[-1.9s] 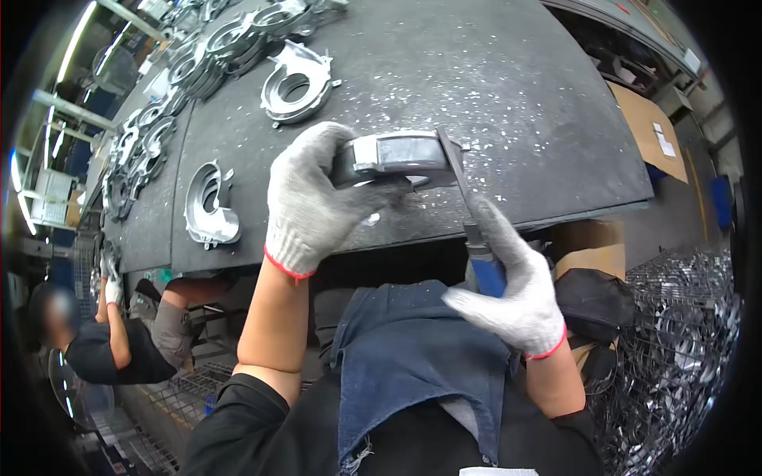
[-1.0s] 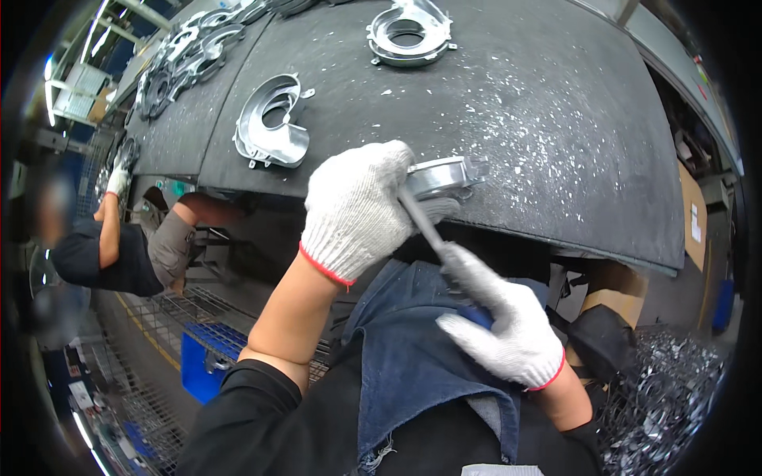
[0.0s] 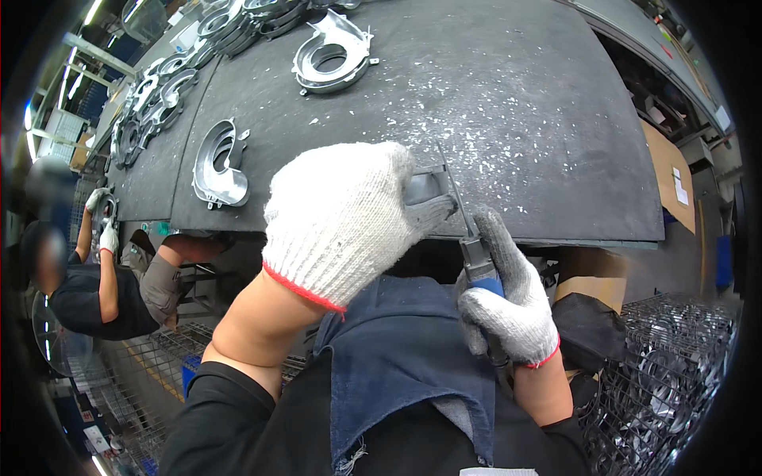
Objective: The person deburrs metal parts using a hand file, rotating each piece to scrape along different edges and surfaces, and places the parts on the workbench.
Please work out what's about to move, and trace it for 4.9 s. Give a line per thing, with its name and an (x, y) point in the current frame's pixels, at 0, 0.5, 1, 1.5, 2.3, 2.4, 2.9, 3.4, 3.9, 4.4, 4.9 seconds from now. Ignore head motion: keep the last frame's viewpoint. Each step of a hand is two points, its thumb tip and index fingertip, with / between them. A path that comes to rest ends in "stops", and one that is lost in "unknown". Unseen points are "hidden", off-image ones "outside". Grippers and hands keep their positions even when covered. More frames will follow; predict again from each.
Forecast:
blue-handled file tool: (475, 252) (461, 230) (443, 263) (452, 218) (395, 194) (388, 195) (400, 196) (375, 271) (373, 274) (417, 265) (433, 259)
silver spiral metal housing: (423, 188) (433, 197) (362, 200) (405, 156) (380, 152) (378, 155) (375, 163) (342, 200) (354, 201) (395, 160) (422, 161)
left hand: (444, 207)/(384, 188) (442, 215)/(400, 197) (363, 219)/(315, 213) (405, 198)/(389, 178) (362, 178)/(336, 141) (351, 176)/(324, 147) (349, 183)/(319, 155) (316, 194)/(311, 176) (315, 208)/(311, 187) (381, 195)/(335, 173) (419, 187)/(359, 176)
right hand: (465, 299)/(472, 221) (450, 293)/(463, 223) (425, 296)/(437, 217) (433, 255)/(454, 190) (395, 254)/(399, 187) (411, 262)/(398, 202) (406, 244)/(385, 189) (377, 340)/(366, 254) (379, 321)/(363, 258) (404, 356)/(424, 213) (423, 299)/(420, 233)

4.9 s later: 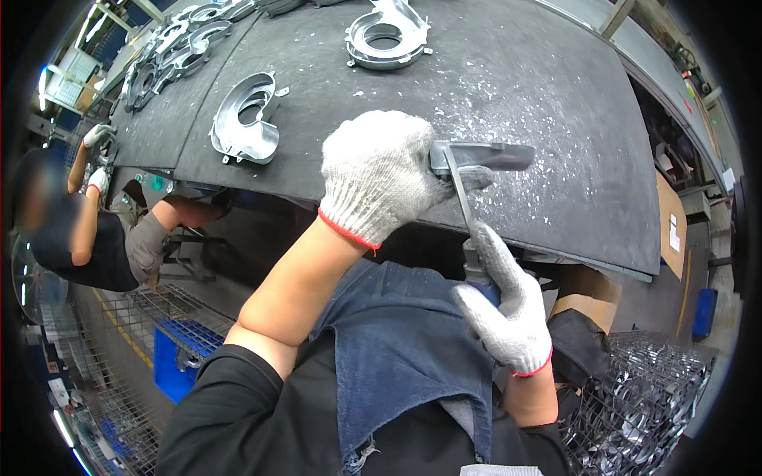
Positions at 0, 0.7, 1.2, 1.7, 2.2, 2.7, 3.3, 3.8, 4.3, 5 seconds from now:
blue-handled file tool: (474, 252) (494, 222) (543, 157) (506, 239) (492, 197) (507, 230) (491, 228) (501, 244) (496, 234) (505, 231)
silver spiral metal housing: (476, 157) (490, 177) (510, 131) (490, 162) (454, 165) stops
left hand: (466, 181)/(411, 157) (485, 134)/(476, 122) (507, 123)/(489, 109) (461, 183)/(456, 152) (432, 197)/(397, 174) (444, 187)/(388, 167) (441, 182)/(385, 164) stops
right hand: (456, 291)/(468, 225) (483, 243)/(494, 191) (540, 218)/(540, 173) (491, 256)/(507, 199) (474, 267)/(492, 212) (492, 252)/(513, 202) (476, 257)/(496, 203) (481, 258)/(504, 204) (484, 259)/(499, 209) (494, 288)/(495, 195)

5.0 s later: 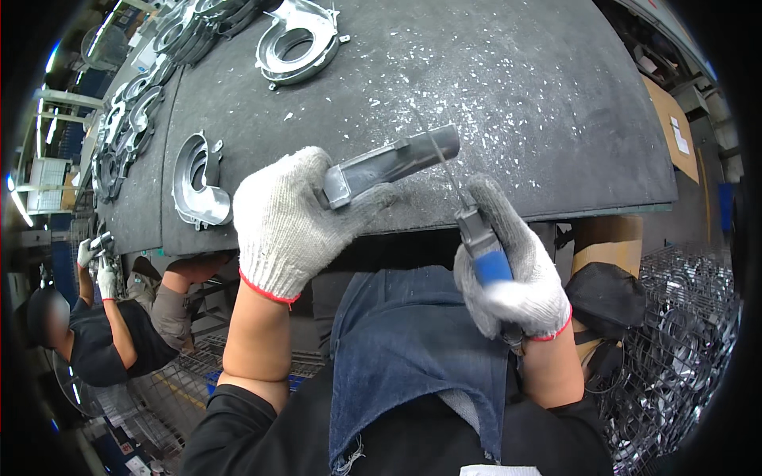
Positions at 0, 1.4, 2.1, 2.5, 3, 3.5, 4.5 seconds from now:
blue-handled file tool: (474, 228) (455, 208) (433, 197) (480, 235) (486, 280) (528, 267) (450, 253)
silver spiral metal housing: (388, 165) (384, 157) (384, 164) (383, 168) (372, 164) (387, 179) (397, 173)
left hand: (387, 189)/(312, 199) (387, 187)/(315, 200) (382, 193)/(317, 199) (383, 195)/(315, 205) (349, 220)/(335, 211) (327, 125)/(325, 121) (349, 126)/(337, 126)
right hand: (469, 305)/(457, 182) (454, 261)/(461, 192) (452, 281)/(439, 217) (434, 298)/(472, 178) (500, 363)/(468, 194) (513, 332)/(530, 272) (484, 299)/(456, 259)

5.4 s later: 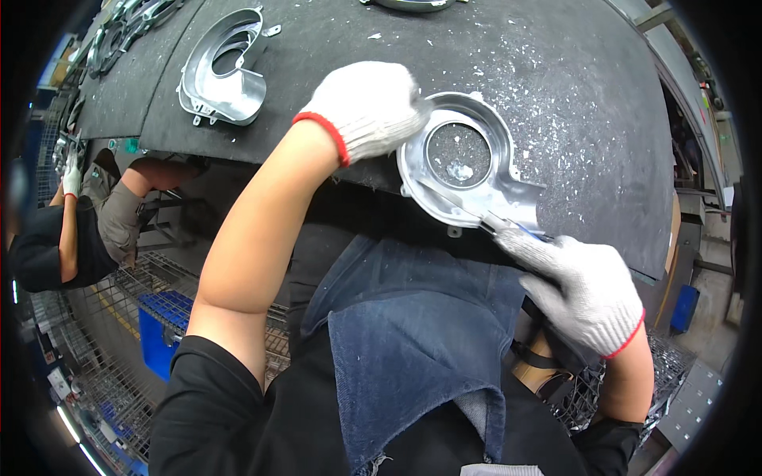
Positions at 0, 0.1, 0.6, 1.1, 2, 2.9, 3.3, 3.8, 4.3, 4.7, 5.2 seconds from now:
blue-handled file tool: (494, 224) (496, 223) (472, 217) (479, 215) (485, 226) (561, 257) (572, 260) (567, 240) (580, 335) (455, 221) (545, 198)
silver spiral metal housing: (462, 164) (459, 165) (456, 171) (459, 148) (451, 138) (525, 129) (520, 140) (520, 143) (503, 101) (446, 102) (516, 124)
left hand: (434, 106)/(394, 112) (424, 113)/(383, 124) (436, 108)/(402, 106) (438, 106)/(401, 101) (410, 85)/(398, 60) (470, 122)/(480, 92) (466, 112)/(491, 93) (466, 146)/(484, 107) (462, 108)/(482, 91) (362, 106)/(375, 63) (208, 30)/outside
right hand: (534, 283)/(514, 241) (532, 281)/(512, 241) (508, 278)/(486, 229) (519, 277)/(494, 232) (520, 291)/(497, 241) (560, 314)/(565, 275) (580, 306)/(577, 273) (571, 301)/(572, 253) (542, 383)/(590, 288) (457, 263)/(465, 202) (587, 241)/(557, 156)

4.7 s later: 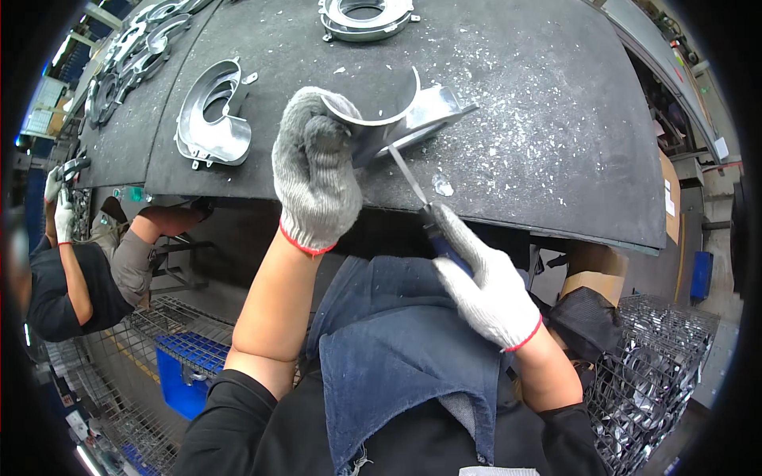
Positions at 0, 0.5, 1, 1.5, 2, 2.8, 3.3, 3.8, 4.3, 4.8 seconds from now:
blue-handled file tool: (433, 226) (505, 185) (494, 201) (497, 185) (417, 231) (394, 212) (465, 149) (392, 231) (402, 300) (575, 139)
silver spiral metal housing: (395, 119) (462, 124) (511, 89) (421, 67) (393, 128) (366, 91) (409, 71) (328, 160) (244, 143) (163, 116)
left hand: (323, 135)/(333, 97) (195, 90)/(266, 36) (505, 111)/(486, 63) (409, 98)/(385, 52) (380, 146)/(369, 98) (339, 159)/(318, 136) (423, 57)/(395, 1) (314, 205)/(270, 177) (199, 211)/(208, 173) (189, 146)/(173, 145)
right hand: (440, 264)/(441, 207) (545, 213)/(515, 145) (504, 240)/(502, 184) (504, 251)/(501, 157) (428, 266)/(420, 217) (402, 240)/(403, 199) (468, 197)/(465, 115) (402, 271)/(400, 220) (453, 320)/(377, 280) (566, 164)/(584, 125)

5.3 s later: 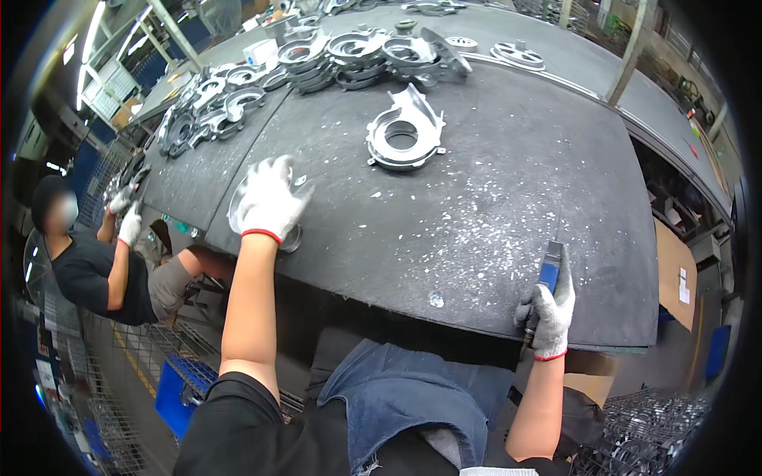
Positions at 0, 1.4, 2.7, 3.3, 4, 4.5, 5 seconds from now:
blue-handled file tool: (551, 268) (558, 261) (421, 318) (474, 341) (485, 328) (483, 334) (409, 343)
silver spiral metal housing: (260, 214) (275, 185) stops
silver spiral metal housing: (405, 130) (451, 206) (447, 252) (475, 279) (493, 275) (481, 277) (420, 279)
left hand: (309, 188)/(290, 167) (469, 278)/(467, 241) (417, 290)/(418, 275) (436, 302)/(439, 277) (457, 293)/(441, 283) (441, 296)/(428, 285) (387, 317)/(390, 306)
right hand: (535, 289)/(561, 247) (547, 273)/(564, 239) (423, 357)/(428, 307) (467, 375)/(478, 321) (478, 369)/(490, 321) (473, 368)/(490, 315) (412, 385)/(414, 338)

